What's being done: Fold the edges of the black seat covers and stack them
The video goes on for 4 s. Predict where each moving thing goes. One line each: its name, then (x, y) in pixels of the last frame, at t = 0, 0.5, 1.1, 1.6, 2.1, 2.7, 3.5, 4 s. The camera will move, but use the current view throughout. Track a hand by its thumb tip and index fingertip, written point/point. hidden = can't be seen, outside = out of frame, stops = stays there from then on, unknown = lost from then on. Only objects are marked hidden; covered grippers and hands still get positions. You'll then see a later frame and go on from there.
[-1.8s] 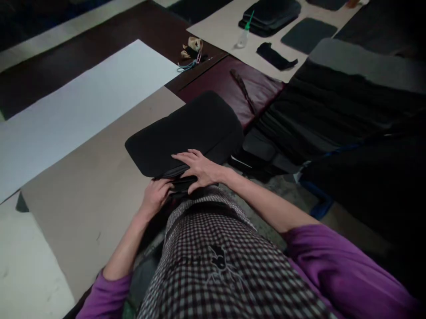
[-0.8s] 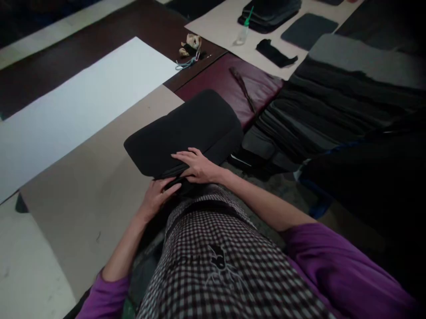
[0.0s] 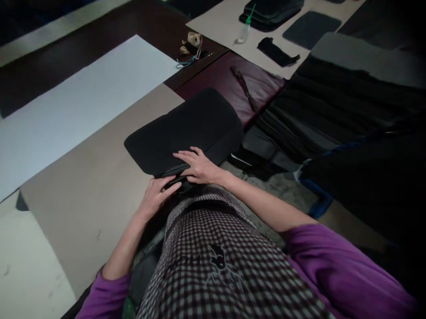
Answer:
left hand: (171, 193)/(178, 185) (169, 187)/(175, 177) (170, 191)/(176, 182) (171, 191)/(173, 187) (173, 191)/(172, 188) (174, 191)/(176, 186) (158, 187)/(161, 185) (141, 162)/(150, 158)
right hand: (187, 177)/(181, 175) (190, 185)/(179, 176) (187, 178)/(181, 176) (189, 189)/(179, 178) (187, 181)/(181, 178) (189, 188)/(180, 178) (185, 172)/(180, 169) (193, 193)/(196, 188)

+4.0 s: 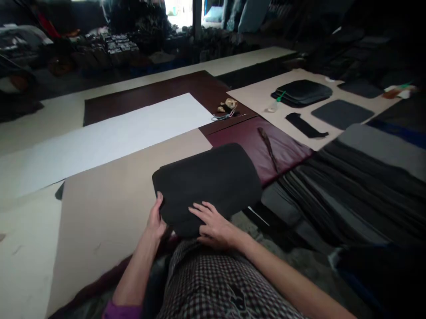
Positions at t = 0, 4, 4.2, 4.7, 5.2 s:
stack of black seat covers: (207, 186) (210, 177) (211, 176) (217, 172) (219, 177)
left hand: (163, 195)/(170, 192) (184, 183)/(179, 185) (185, 182)/(180, 185) (178, 188)/(175, 188) (181, 189)/(176, 190)
right hand: (198, 241)/(203, 237) (233, 135)/(233, 142) (231, 138)/(233, 143) (250, 142)/(247, 143) (257, 155)/(253, 155)

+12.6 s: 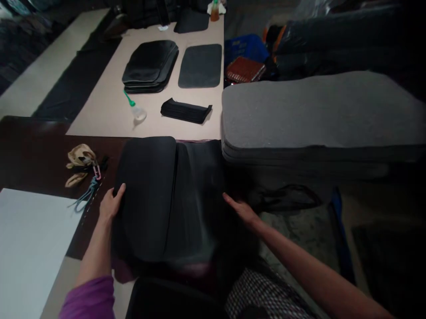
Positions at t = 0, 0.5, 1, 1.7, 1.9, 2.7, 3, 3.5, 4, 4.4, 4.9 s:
stack of black seat covers: (170, 198) (179, 204) (183, 207) (177, 208) (168, 205) (168, 197) (169, 197) (166, 187) stops
stack of black seat covers: (174, 303) (174, 303) (174, 303) (174, 303) (174, 303) (174, 303) (174, 303) (174, 303) outside outside outside
left hand: (124, 184)/(115, 188) (155, 195)/(142, 191) (134, 191)/(133, 194) (143, 197)/(140, 201) (135, 192)/(130, 194) (123, 192)/(123, 198) (109, 206)/(97, 199) outside outside outside unknown

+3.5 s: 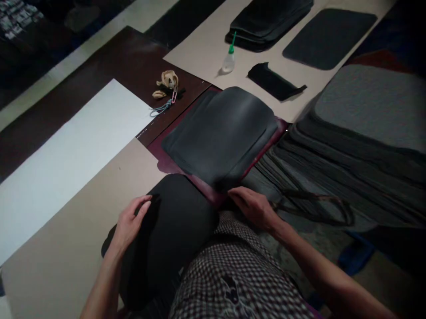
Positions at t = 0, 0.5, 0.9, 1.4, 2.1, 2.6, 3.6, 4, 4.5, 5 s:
stack of black seat covers: (163, 232) (152, 249) (157, 248) (136, 275) (123, 288) (128, 283) (129, 286) (129, 287) (126, 292) (128, 288)
left hand: (148, 204)/(150, 198) outside/(131, 290) outside/(130, 317) outside outside outside outside outside outside outside
right hand: (233, 197)/(227, 195) (158, 313)/(141, 294) (167, 300)/(142, 292) outside/(118, 316) outside (128, 309)/(131, 297) outside outside/(131, 316) (135, 301)/(133, 278) outside

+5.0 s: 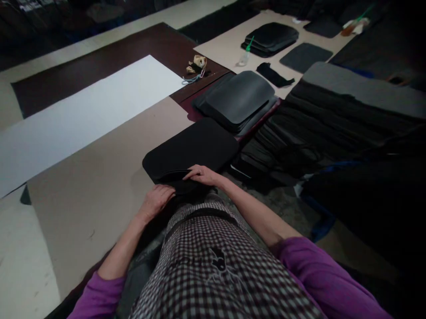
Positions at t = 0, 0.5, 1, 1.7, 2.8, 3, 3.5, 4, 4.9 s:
left hand: (173, 197)/(176, 192) (174, 190)/(178, 178) (174, 188)/(174, 184) (173, 188)/(176, 180) (173, 188)/(173, 186) (173, 188)/(176, 182) (171, 188)/(173, 185) (169, 192)/(178, 188) (172, 174)/(171, 173)
right hand: (192, 178)/(184, 180) (189, 176)/(186, 177) (191, 186)/(186, 181) (190, 180)/(186, 179) (189, 190)/(184, 181) (190, 182)/(185, 180) (189, 188)/(184, 179) (189, 173)/(187, 172) (194, 175)/(188, 170)

